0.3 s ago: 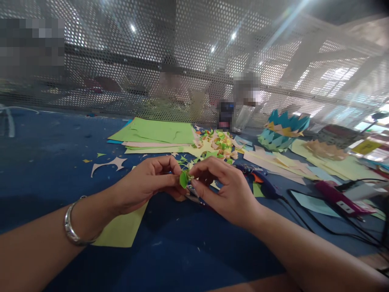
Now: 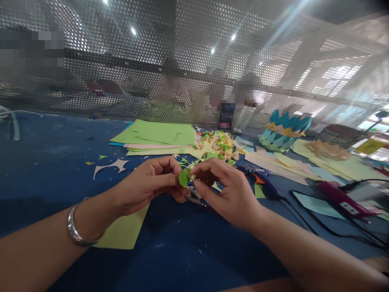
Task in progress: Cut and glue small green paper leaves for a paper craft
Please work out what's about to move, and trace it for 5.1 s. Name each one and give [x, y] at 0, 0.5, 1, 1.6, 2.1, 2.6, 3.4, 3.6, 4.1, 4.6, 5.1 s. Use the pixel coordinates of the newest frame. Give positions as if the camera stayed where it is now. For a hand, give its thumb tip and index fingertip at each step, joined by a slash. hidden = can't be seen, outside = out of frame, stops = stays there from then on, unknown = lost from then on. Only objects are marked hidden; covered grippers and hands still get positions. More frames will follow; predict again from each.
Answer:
small green paper leaf piece: [185, 178] [185, 181] [186, 181] [185, 179] [185, 180] [186, 172] [188, 169] [188, 168] [189, 169] stops
left hand: [187, 180]/[180, 179] [189, 181]/[181, 181] [188, 183]/[180, 181] [187, 169]/[181, 181] [187, 170]/[179, 179] [186, 168]/[179, 173] [189, 174]/[181, 176] stops
right hand: [198, 183]/[193, 177] [196, 186]/[193, 179] [198, 183]/[195, 182] [198, 184]/[194, 184] [199, 184]/[194, 186] [197, 181]/[194, 173] [194, 176]/[195, 176] [194, 176]/[195, 177] [193, 179]/[196, 178] stops

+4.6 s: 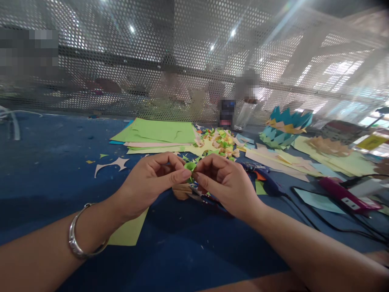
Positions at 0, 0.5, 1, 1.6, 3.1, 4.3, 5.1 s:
small green paper leaf piece: [190, 168] [190, 170] [190, 170] [183, 164] [179, 167] [220, 136] hidden
left hand: [190, 173]/[183, 176] [189, 173]/[182, 178] [193, 177]/[183, 179] [183, 161]/[174, 161] [174, 163]/[169, 156] [150, 154]/[156, 139] [177, 170]/[183, 150]
right hand: [195, 177]/[197, 176] [194, 177]/[196, 176] [193, 178]/[195, 177] [200, 169]/[201, 167] [186, 168]/[188, 168] [220, 135]/[221, 139] [183, 178]/[185, 178]

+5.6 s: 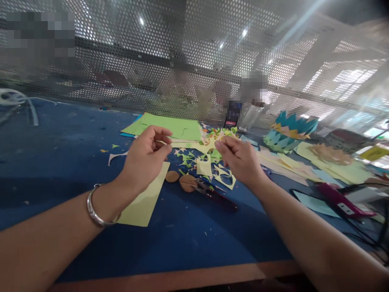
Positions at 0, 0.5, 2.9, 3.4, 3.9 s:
dark-handled snip scissors: [218, 197] [218, 197] [213, 194] [214, 188] [221, 160]
green paper sheet with scalloped edge: [174, 127] [174, 127] [172, 126] [169, 107] [195, 106]
left hand: [173, 147]/[174, 136] [226, 164]/[224, 136] [157, 117]/[154, 115] [155, 100]/[154, 99] [176, 121]/[163, 117]
right hand: [216, 143]/[224, 157] [218, 144]/[225, 155] [209, 196]/[217, 195] [208, 187]/[219, 188] [206, 148]/[215, 155]

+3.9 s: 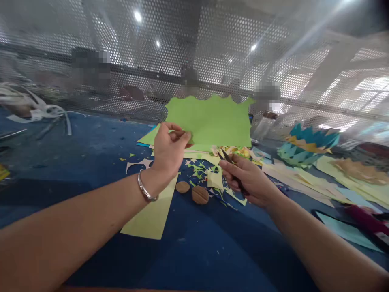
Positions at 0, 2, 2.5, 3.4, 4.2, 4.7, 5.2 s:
dark-handled snip scissors: [234, 173] [263, 170] [247, 175] [247, 155] [242, 163] [212, 194] [215, 189]
green paper sheet with scalloped edge: [210, 121] [272, 127] [212, 131] [209, 143] [192, 135] [211, 124] [213, 115]
larger brown cardboard template: [200, 195] [200, 195] [200, 195] [200, 195] [200, 195] [199, 195] [206, 186]
left hand: [191, 134]/[180, 130] [240, 155]/[237, 149] [209, 145]/[210, 149] [180, 122]/[188, 128] [182, 140]/[182, 141] [192, 143]/[190, 136] [197, 149]/[196, 136]
right hand: [220, 161]/[229, 168] [249, 143]/[255, 156] [231, 152]/[239, 158] [233, 156]/[237, 157] [224, 164]/[229, 164] [202, 201]/[203, 192] [212, 190]/[212, 191]

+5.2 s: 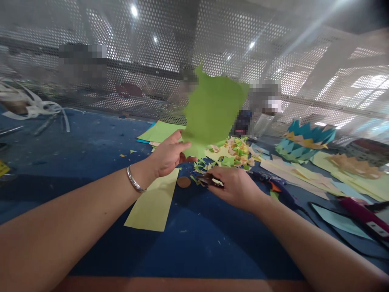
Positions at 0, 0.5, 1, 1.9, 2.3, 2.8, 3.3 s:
dark-handled snip scissors: [215, 182] [229, 163] [226, 164] [226, 163] [234, 160] [227, 164] [230, 171]
green paper sheet with scalloped edge: [213, 109] [235, 130] [237, 134] [225, 135] [224, 126] [208, 111] [215, 107]
larger brown cardboard template: [205, 181] [211, 169] [208, 170] [207, 171] [206, 165] [204, 154] [211, 156]
left hand: [197, 143]/[196, 132] [208, 158]/[212, 156] [213, 170]/[217, 164] unknown
right hand: [212, 184]/[211, 185] [219, 162]/[220, 166] [216, 163]/[216, 162] [216, 162]/[215, 161] [219, 160]/[219, 163] [217, 158]/[223, 174] [223, 151]/[224, 175]

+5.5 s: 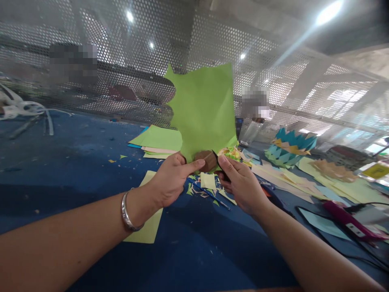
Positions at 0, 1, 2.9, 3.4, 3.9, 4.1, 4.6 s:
dark-handled snip scissors: [224, 170] [224, 172] [221, 176] [220, 177] [222, 168] [221, 169] [220, 161]
green paper sheet with scalloped edge: hidden [216, 119] hidden [222, 162] [232, 149] [234, 153] [231, 143]
larger brown cardboard template: hidden [204, 164] hidden [201, 175] [203, 180] [204, 183] [199, 168]
right hand: [219, 156]/[220, 173] [216, 159]/[219, 178] [211, 165]/[216, 184] [211, 168]/[217, 184] [209, 172]/[214, 179] [208, 175]/[212, 180] [216, 160]/[213, 173]

